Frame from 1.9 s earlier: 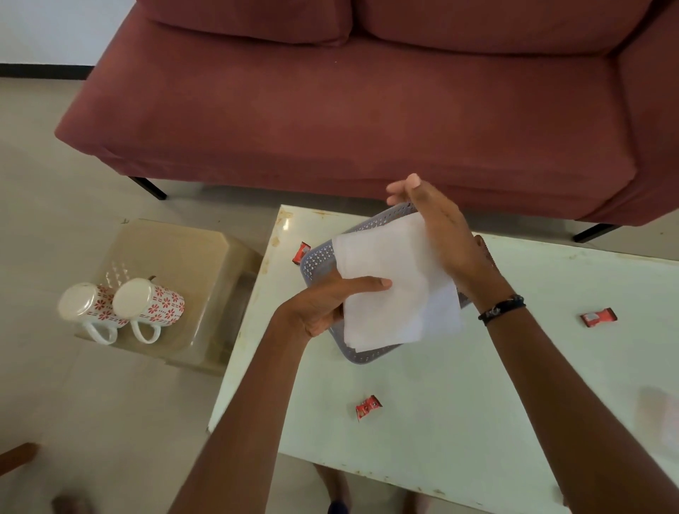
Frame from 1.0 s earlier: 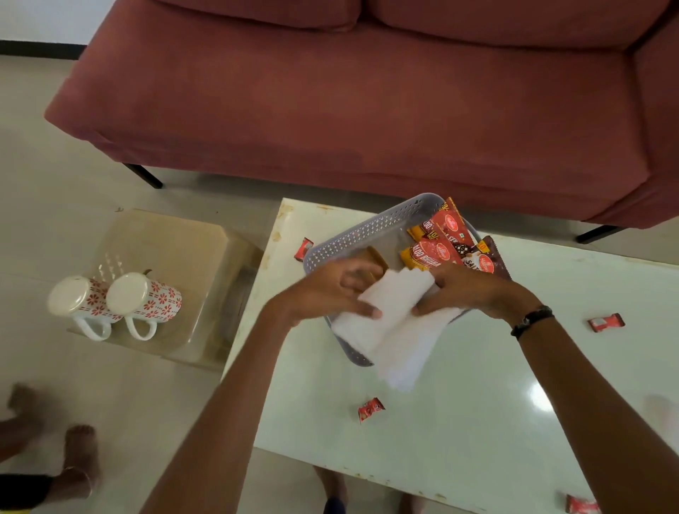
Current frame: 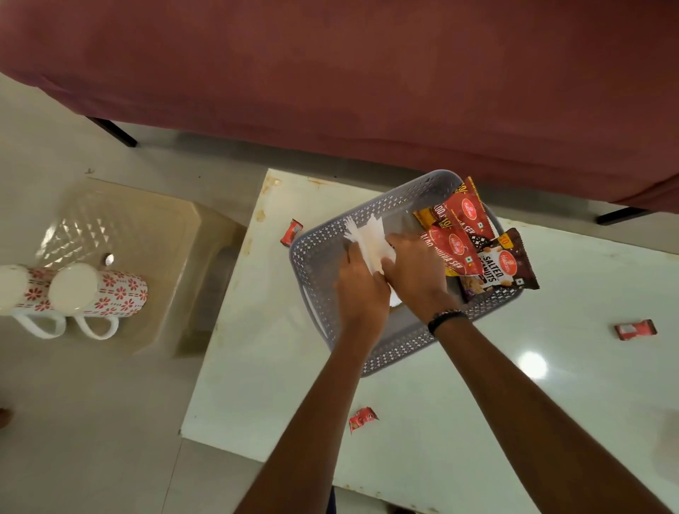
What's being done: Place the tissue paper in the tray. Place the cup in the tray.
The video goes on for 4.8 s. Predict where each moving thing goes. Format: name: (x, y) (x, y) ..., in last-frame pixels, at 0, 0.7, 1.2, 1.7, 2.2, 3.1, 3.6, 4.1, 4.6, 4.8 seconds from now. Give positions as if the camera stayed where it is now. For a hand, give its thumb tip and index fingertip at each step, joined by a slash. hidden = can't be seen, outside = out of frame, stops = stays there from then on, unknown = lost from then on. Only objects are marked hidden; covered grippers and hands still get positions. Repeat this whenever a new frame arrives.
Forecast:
stack of white tissues: (372, 246) (369, 251) (380, 260) (387, 252) stops
brown napkin holder: (363, 258) (363, 258) (367, 267) (377, 267) (380, 257) stops
white mug with red flowers: (23, 291) (23, 291) (23, 291) (23, 291) (23, 291) (24, 291) (49, 288) (215, 287) (340, 266) (342, 265)
white mug with red flowers: (97, 291) (97, 291) (97, 291) (97, 291) (97, 291) (96, 288) (113, 274) (312, 292) (400, 301) (397, 301)
left hand: (376, 268)/(356, 241) (388, 272)/(352, 239) (391, 279)/(369, 248) (387, 273)/(372, 251) (183, 315)/(185, 299) (36, 322)/(35, 318) (52, 302)/(52, 307) (205, 298)/(212, 322) (347, 286)/(363, 293) (350, 286)/(357, 276)
right hand: (387, 253)/(388, 234) (378, 252)/(381, 236) (407, 260)/(398, 259) (412, 257)/(405, 243) (240, 289)/(219, 275) (68, 325)/(75, 341) (103, 301)/(109, 312) (307, 325)/(302, 347) (405, 330)/(400, 343) (402, 330)/(395, 337)

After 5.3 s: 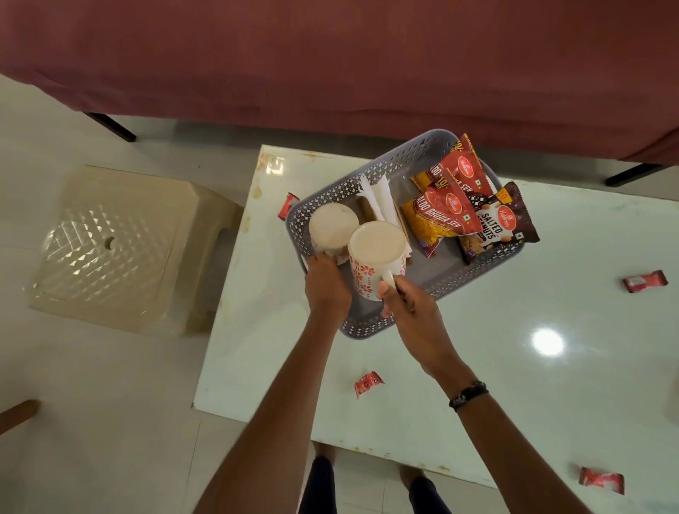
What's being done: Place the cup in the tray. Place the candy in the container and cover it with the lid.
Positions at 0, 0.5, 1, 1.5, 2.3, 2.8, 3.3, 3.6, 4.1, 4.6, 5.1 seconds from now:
white mug with red flowers: (377, 258) (362, 252) (360, 270) stops
small clear plastic container: hidden hidden hidden hidden outside outside outside outside (645, 375) (603, 367) (581, 358)
left hand: (343, 260)/(328, 259) (320, 241)/(329, 250) (342, 277)/(336, 257) (348, 284)/(337, 265) (535, 363)/(549, 349) outside outside outside outside/(674, 355) (661, 370)/(624, 347) (601, 350)/(593, 349)
right hand: (383, 283)/(380, 292) (368, 276)/(365, 285) (364, 299)/(364, 294) (374, 303)/(378, 303) (590, 359)/(569, 347) outside outside outside outside outside/(670, 353) outside

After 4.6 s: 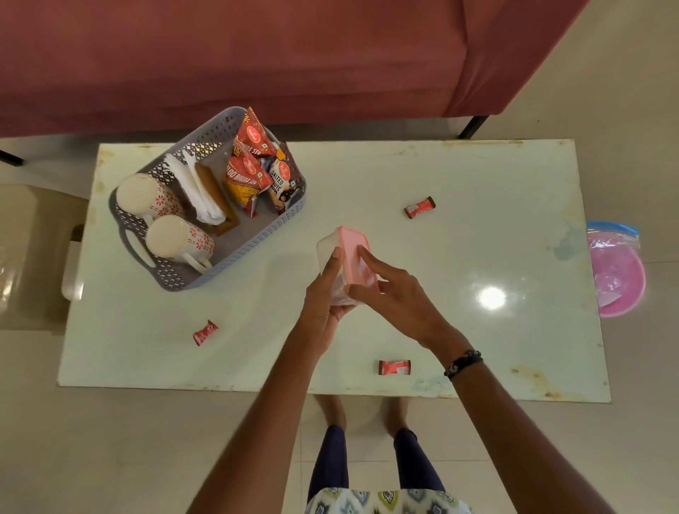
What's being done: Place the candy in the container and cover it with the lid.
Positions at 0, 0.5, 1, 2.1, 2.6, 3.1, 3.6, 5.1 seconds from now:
stack of white tissues: (194, 189) (194, 189) (194, 189) (194, 189) (194, 189) (194, 189) (194, 189) (296, 235)
brown napkin holder: (215, 196) (215, 196) (215, 196) (215, 196) (215, 196) (215, 196) (215, 196) (305, 256)
white mug with red flowers: (147, 198) (147, 198) (147, 198) (147, 198) (147, 198) (147, 198) (147, 198) (250, 217)
white mug with red flowers: (178, 240) (178, 240) (178, 240) (178, 240) (178, 240) (178, 240) (178, 240) (249, 273)
grey perforated plastic tray: (209, 199) (209, 199) (209, 199) (209, 199) (209, 199) (209, 199) (210, 198) (302, 254)
small clear plastic container: (333, 268) (340, 270) (365, 286) (440, 265) stops
pink plastic lid: (356, 262) (367, 257) (395, 280) (493, 268) (478, 262) stops
left hand: (342, 256)/(349, 251) (322, 254)/(342, 259) (366, 274)/(351, 272) (446, 282)/(427, 266) (424, 286)/(405, 271) (252, 250)/(253, 241) (128, 249)/(116, 247) (214, 257)/(219, 256)
right hand: (348, 287)/(356, 244) (362, 275)/(358, 250) (397, 289)/(391, 273) (520, 275)/(498, 270) (498, 272)/(508, 265) (330, 194)/(332, 182) (284, 137)/(283, 141) (395, 248)/(385, 250)

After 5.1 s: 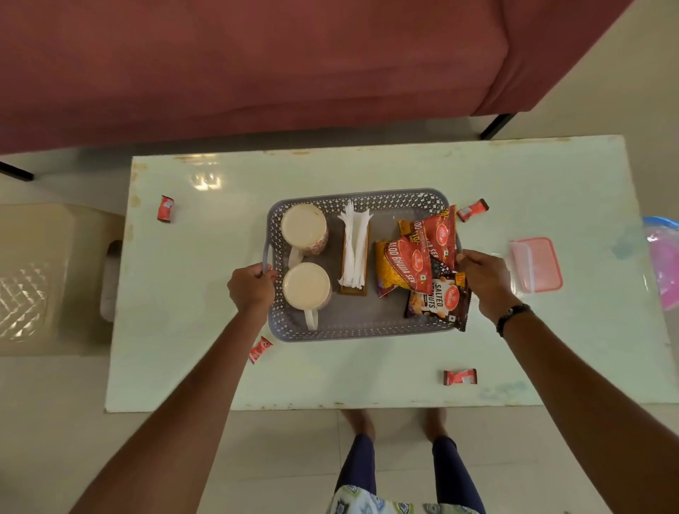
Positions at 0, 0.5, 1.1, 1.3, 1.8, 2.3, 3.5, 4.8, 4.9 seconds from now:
red wrapped candy: (459, 376) (459, 376) (459, 376) (459, 376) (466, 359) (491, 224) hidden hidden hidden
red wrapped candy: (260, 349) (260, 349) (260, 349) (260, 349) (260, 349) (260, 349) (260, 349) (170, 292) (162, 288)
red wrapped candy: (165, 209) (165, 209) (165, 209) (165, 209) (165, 209) (165, 209) (165, 209) (200, 263) (206, 272)
left hand: (271, 272)/(274, 270) (269, 272)/(271, 271) (434, 367)/(442, 353) (441, 384)/(445, 369) (463, 377)/(463, 361) (488, 260)/(487, 246) (243, 346)/(243, 333) (151, 273)/(166, 274) (165, 277)/(175, 274)
right hand: (461, 255)/(448, 257) (460, 255)/(449, 255) (479, 363)/(472, 351) (462, 382)/(460, 357) (475, 364)/(468, 356) (495, 225)/(495, 215) (250, 292)/(242, 296) (193, 262)/(195, 259) (189, 279)/(195, 272)

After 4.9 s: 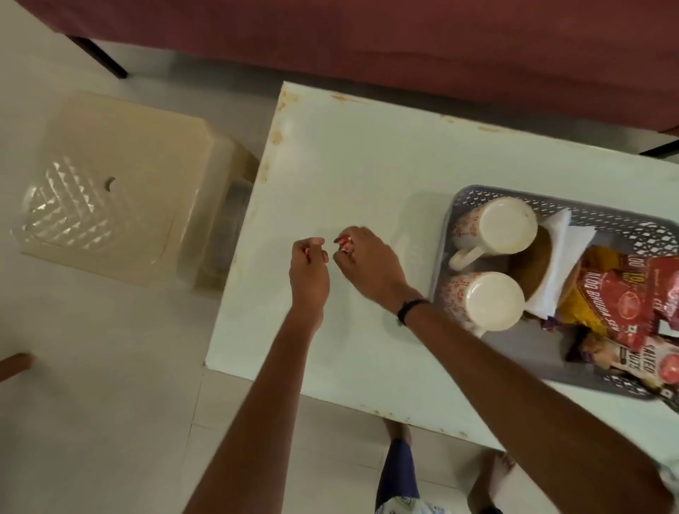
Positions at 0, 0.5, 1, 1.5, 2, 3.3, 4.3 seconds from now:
red wrapped candy: (309, 253) (600, 324) outside outside hidden hidden hidden
red wrapped candy: (345, 244) (654, 321) outside hidden hidden hidden hidden
left hand: (316, 242)/(326, 241) (610, 292)/(637, 288) outside outside outside outside outside
right hand: (340, 251)/(341, 243) (643, 297)/(637, 305) outside outside outside outside outside

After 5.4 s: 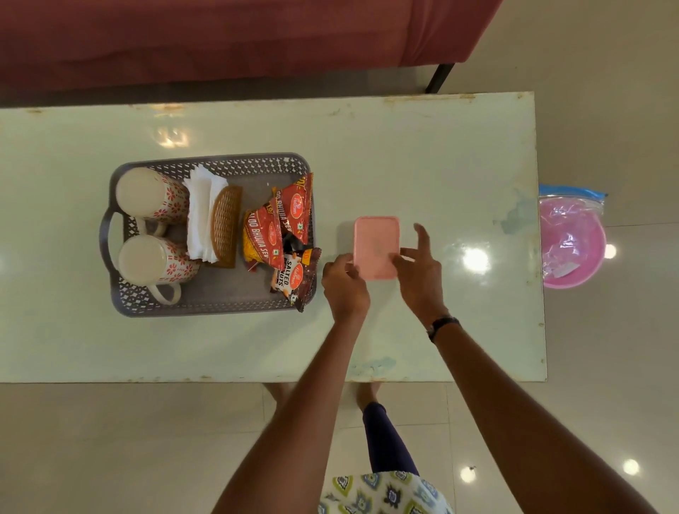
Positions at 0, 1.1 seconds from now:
small clear plastic container: (373, 252) (346, 240)
pink plastic lid: (377, 248) (348, 236)
left hand: (350, 267)/(354, 256) (352, 268)/(334, 240)
right hand: (395, 253)/(412, 226) (363, 241)/(371, 245)

